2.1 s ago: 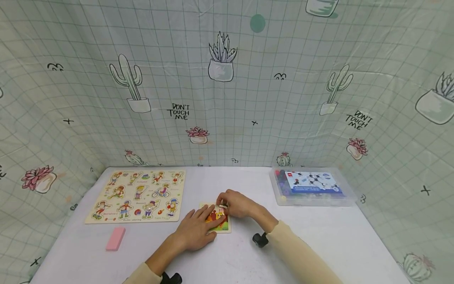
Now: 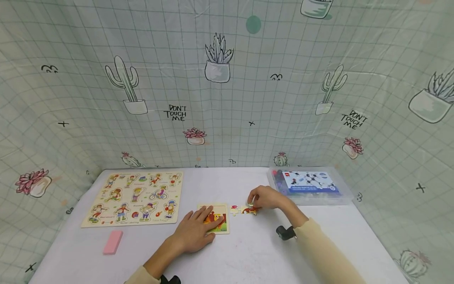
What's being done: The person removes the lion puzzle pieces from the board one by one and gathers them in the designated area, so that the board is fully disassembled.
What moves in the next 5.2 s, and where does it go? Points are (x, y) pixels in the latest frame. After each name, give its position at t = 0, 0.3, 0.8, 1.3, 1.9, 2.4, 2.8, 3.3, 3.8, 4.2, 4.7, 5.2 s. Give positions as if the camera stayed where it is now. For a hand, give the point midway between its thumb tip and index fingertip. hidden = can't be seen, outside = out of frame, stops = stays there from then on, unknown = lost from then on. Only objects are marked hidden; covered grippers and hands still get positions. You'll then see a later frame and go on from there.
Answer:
right hand: (254, 204) (257, 206) (256, 205) (255, 206) (256, 205) (254, 206) (254, 206) (253, 205) (237, 201) (217, 207) (208, 212) (208, 211)

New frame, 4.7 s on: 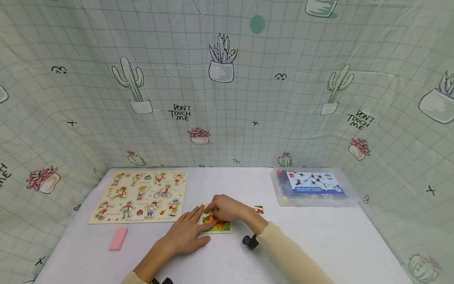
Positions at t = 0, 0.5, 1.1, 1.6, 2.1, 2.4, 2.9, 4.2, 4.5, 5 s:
green and orange puzzle edge piece: (207, 219) (207, 219) (208, 218) (207, 217) (207, 217) (206, 216) (210, 215) (237, 220) stops
right hand: (211, 211) (211, 211) (210, 211) (210, 213) (209, 211) (209, 212) (213, 209) (240, 215) stops

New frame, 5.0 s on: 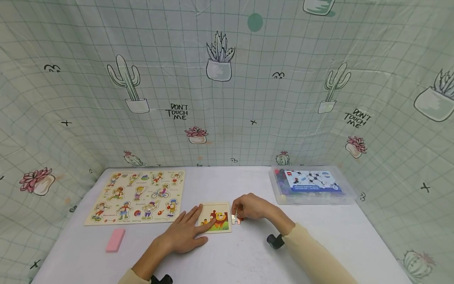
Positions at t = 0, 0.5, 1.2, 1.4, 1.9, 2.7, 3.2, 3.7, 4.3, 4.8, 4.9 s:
right hand: (238, 214) (238, 214) (237, 213) (235, 214) (228, 215) (221, 211) (218, 211) stops

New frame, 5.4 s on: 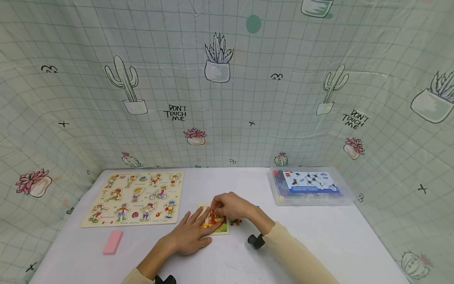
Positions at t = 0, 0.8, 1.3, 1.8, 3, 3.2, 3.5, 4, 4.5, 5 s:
red lion mane puzzle piece: (214, 215) (211, 216) (211, 215) (219, 214) (249, 221) stops
right hand: (216, 210) (213, 212) (213, 212) (221, 207) (250, 214) stops

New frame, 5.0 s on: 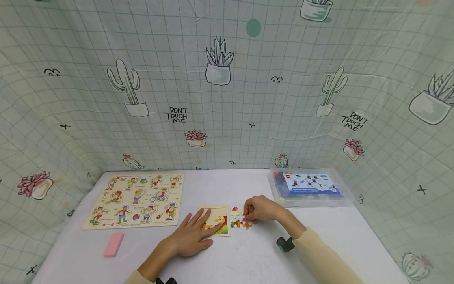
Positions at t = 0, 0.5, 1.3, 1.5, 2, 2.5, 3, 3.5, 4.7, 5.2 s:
right hand: (247, 215) (248, 216) (246, 214) (239, 215) (224, 218) (224, 216) stops

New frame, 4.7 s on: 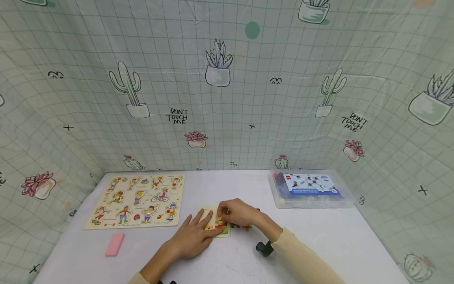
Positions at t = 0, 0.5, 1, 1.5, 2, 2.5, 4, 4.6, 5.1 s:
yellow lion face puzzle piece: (221, 219) (222, 220) (240, 216) (259, 220) (258, 223) (257, 223) (257, 225) hidden hidden
right hand: (223, 216) (224, 215) (243, 209) (259, 215) (258, 217) (258, 218) (236, 212) (211, 220) (208, 221)

